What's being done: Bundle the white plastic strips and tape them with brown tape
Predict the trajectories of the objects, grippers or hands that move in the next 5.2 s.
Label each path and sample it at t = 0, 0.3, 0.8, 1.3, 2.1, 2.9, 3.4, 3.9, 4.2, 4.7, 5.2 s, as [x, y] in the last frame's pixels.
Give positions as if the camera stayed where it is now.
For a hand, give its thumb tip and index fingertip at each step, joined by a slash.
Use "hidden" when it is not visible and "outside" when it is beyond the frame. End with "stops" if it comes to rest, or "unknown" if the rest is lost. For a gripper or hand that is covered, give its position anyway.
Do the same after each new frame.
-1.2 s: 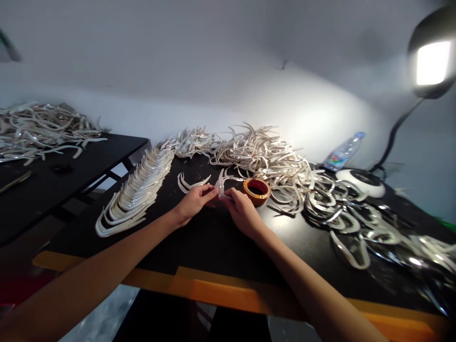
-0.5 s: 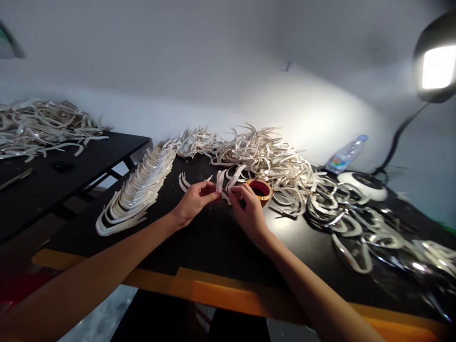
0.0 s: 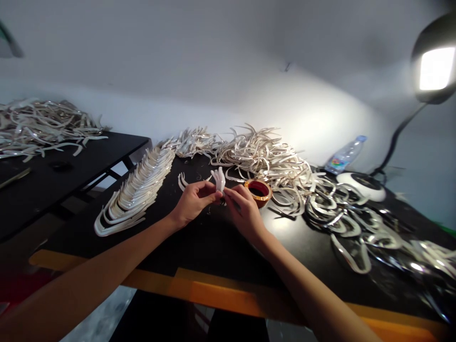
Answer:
right hand: [227, 197]/[218, 193] [226, 198]/[216, 190] [222, 201]/[222, 198] [223, 200]/[221, 199] [223, 200]/[224, 202] [227, 197]/[227, 202] [231, 194]/[228, 196] [231, 194]/[227, 193] [228, 196]/[225, 198] stops

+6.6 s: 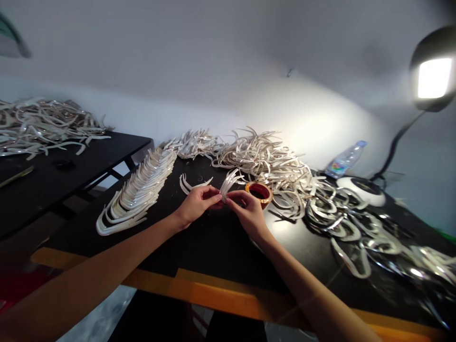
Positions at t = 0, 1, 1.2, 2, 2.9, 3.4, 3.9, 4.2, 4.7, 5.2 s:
bundle of curved white plastic strips: [225, 188] [224, 190] [224, 193] [226, 194] [225, 201] [225, 200] [221, 210] stops
left hand: [226, 197]/[223, 196] [228, 197]/[224, 201] [226, 194]/[223, 201] [228, 198]/[225, 198] [228, 201]/[228, 204] [227, 203]/[231, 203] [229, 207]/[231, 210] [226, 211]/[231, 213] [226, 212]/[226, 217] [223, 212]/[224, 215]
right hand: [226, 200]/[226, 197] [228, 197]/[227, 199] [228, 197]/[226, 200] [225, 200]/[228, 200] [222, 202]/[225, 203] [226, 198]/[226, 200] [224, 202]/[225, 201] [224, 203]/[228, 208] [223, 207]/[225, 213] [222, 207]/[225, 213]

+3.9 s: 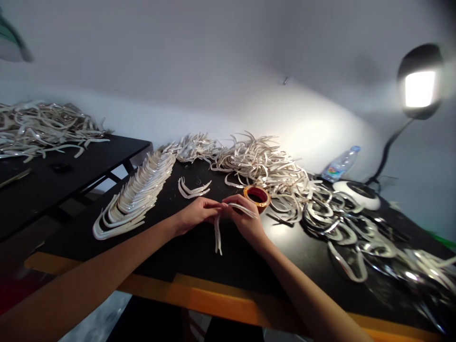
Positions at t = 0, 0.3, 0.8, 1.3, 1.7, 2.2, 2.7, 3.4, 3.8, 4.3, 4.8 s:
bundle of curved white plastic strips: [219, 214] [218, 217] [217, 217] [217, 216] [214, 211] [215, 215] [215, 215] [215, 216] [215, 216] [225, 208] [232, 201]
left hand: [227, 211]/[229, 213] [224, 215]/[229, 216] [224, 216]/[224, 220] [221, 215]/[222, 219] [227, 207]/[220, 221] [226, 206]/[223, 219] [226, 206]/[227, 218] [225, 206]/[225, 221] [228, 208]/[227, 222] [223, 203]/[226, 213] [223, 198]/[225, 193]
right hand: [222, 206]/[224, 204] [222, 206]/[226, 212] [221, 211]/[223, 217] [221, 210]/[223, 217] [220, 209]/[219, 208] [221, 206]/[221, 211] [221, 206]/[222, 212] [221, 207]/[223, 211] [221, 207]/[226, 214] [228, 200]/[231, 207] [233, 197]/[235, 200]

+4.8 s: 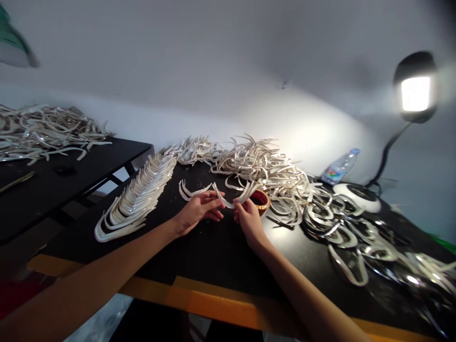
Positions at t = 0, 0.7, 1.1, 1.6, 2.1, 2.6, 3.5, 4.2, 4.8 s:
bundle of curved white plastic strips: [232, 203] [225, 201] stops

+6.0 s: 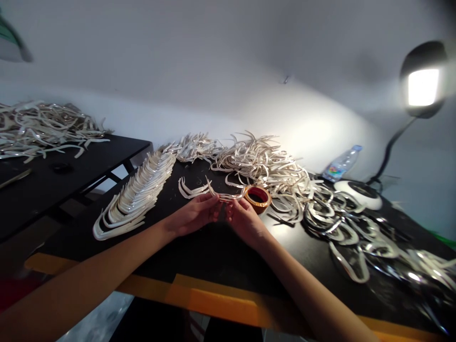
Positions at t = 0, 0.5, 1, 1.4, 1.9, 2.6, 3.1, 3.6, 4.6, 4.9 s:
bundle of curved white plastic strips: [225, 197] [226, 196] [226, 196] [226, 194] [226, 195] [224, 194] [230, 197] [231, 201] [189, 168] [197, 183]
left hand: [220, 197]/[224, 203] [220, 197]/[224, 203] [220, 198]/[223, 205] [220, 195]/[224, 201] [219, 197]/[223, 202] [216, 194]/[220, 205] [216, 197]/[220, 203] [212, 198]/[220, 201] [183, 173]/[186, 170] [197, 188]/[193, 182]
right hand: [233, 201]/[228, 200] [233, 199]/[229, 198] [234, 199]/[229, 198] [232, 200]/[227, 198] [230, 201]/[224, 200] [227, 202]/[223, 201] [224, 206]/[220, 202] [224, 209]/[221, 204] [224, 203]/[224, 201] [243, 193]/[239, 193]

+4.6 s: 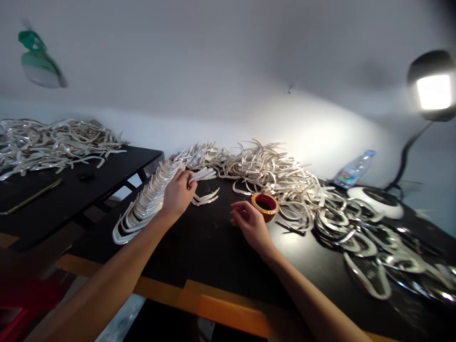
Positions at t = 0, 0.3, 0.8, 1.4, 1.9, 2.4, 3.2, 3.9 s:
bundle of curved white plastic strips: [199, 176] [206, 190] stops
roll of brown tape: [265, 206] [259, 203] [254, 204] stops
single curved white plastic strip: hidden hidden hidden [231, 193] [237, 197] [235, 194] [230, 208] [236, 205]
single curved white plastic strip: hidden hidden hidden [299, 192] [310, 183] [233, 203] [232, 207] [239, 204]
left hand: [192, 181]/[196, 178] [205, 195]/[202, 189] [236, 190]/[244, 189] [233, 206]/[231, 206] [235, 215]/[239, 207] [237, 207]/[237, 210] [240, 210]/[241, 217] [228, 197]/[234, 201]
right hand: [232, 210]/[232, 208] [250, 200]/[246, 200] [274, 191]/[269, 187] [289, 194]/[283, 192] [304, 185]/[300, 186] [246, 208]/[243, 208] [241, 207]/[241, 206] [252, 196]/[255, 190]

